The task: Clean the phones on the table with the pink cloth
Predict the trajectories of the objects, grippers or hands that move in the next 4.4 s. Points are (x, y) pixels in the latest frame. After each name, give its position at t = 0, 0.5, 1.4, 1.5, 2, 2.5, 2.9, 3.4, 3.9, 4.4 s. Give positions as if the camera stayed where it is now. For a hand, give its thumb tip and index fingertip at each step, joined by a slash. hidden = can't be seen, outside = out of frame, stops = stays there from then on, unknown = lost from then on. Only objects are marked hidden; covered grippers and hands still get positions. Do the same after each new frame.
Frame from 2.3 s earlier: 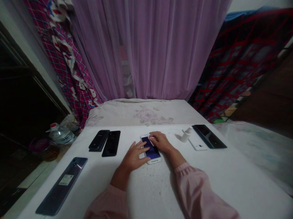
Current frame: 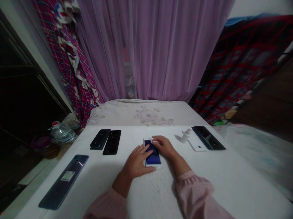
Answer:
right hand: (153, 142)/(151, 142) (153, 138)/(151, 139) (152, 141)/(151, 141) (152, 139)/(151, 140) (154, 145)/(153, 146) (152, 138)/(151, 139) (154, 142)/(152, 142) (153, 138)/(151, 138) (156, 147)/(155, 148) (155, 138)/(153, 139)

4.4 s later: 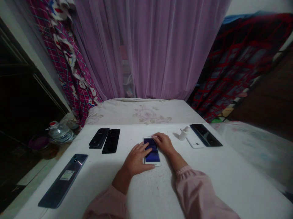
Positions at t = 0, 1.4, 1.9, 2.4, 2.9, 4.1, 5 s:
white phone with blue screen: (152, 151) (153, 151) (153, 151) (154, 157) stops
small pink cloth: (154, 137) (162, 138) (169, 143) (156, 150) (151, 150) (156, 156) (157, 153)
left hand: (154, 168)/(152, 149) (145, 152)/(154, 140) (148, 162)/(143, 148) (148, 169)/(144, 150) stops
right hand: (154, 137)/(152, 137) (162, 135)/(160, 136) (168, 141)/(166, 140) (156, 151)/(153, 152) (150, 150)/(148, 150) (155, 156)/(151, 156) (157, 152)/(153, 152)

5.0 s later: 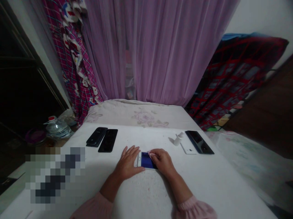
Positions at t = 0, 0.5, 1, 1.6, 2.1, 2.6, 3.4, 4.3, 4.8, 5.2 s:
small pink cloth: (152, 155) (154, 158) (154, 155) (153, 152) (155, 154) (158, 156) stops
right hand: (151, 154)/(148, 154) (153, 157)/(150, 158) (153, 155)/(150, 155) (153, 152)/(150, 152) (155, 154)/(151, 155) (157, 156)/(155, 158) (157, 158)/(156, 160) stops

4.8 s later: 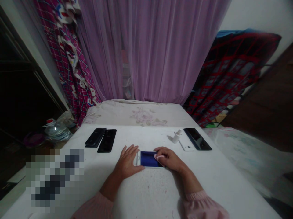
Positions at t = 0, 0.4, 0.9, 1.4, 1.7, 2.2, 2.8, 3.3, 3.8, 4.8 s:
right hand: (158, 158)/(156, 159) (157, 157)/(155, 157) (157, 156)/(155, 157) (156, 153)/(153, 152) (156, 154)/(154, 154) (156, 152)/(153, 152) (155, 156)/(153, 157) (154, 153)/(152, 154) stops

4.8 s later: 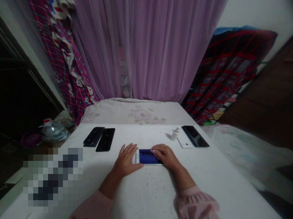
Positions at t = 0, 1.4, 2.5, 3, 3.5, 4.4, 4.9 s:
small pink cloth: (155, 151) (157, 151) (159, 150) (161, 149) (164, 155) stops
right hand: (153, 151)/(151, 152) (156, 150)/(153, 151) (158, 150)/(156, 151) (159, 148)/(157, 149) (163, 156)/(161, 157) (161, 154)/(160, 154) (161, 153)/(160, 154)

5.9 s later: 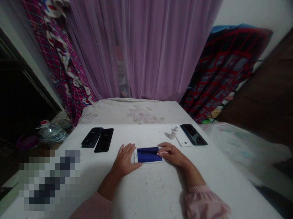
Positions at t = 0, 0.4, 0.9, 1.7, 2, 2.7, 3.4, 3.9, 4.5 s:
small pink cloth: (161, 153) (159, 148) (155, 149) (153, 149) (152, 150) (148, 150) (141, 151) (137, 150) (135, 154)
right hand: (159, 153)/(158, 154) (157, 148)/(155, 149) (153, 149)/(152, 150) (151, 149)/(150, 150) (151, 150)/(149, 151) (147, 151)/(144, 151) (140, 151)/(137, 152) (137, 150)/(135, 150) (136, 155)/(132, 155)

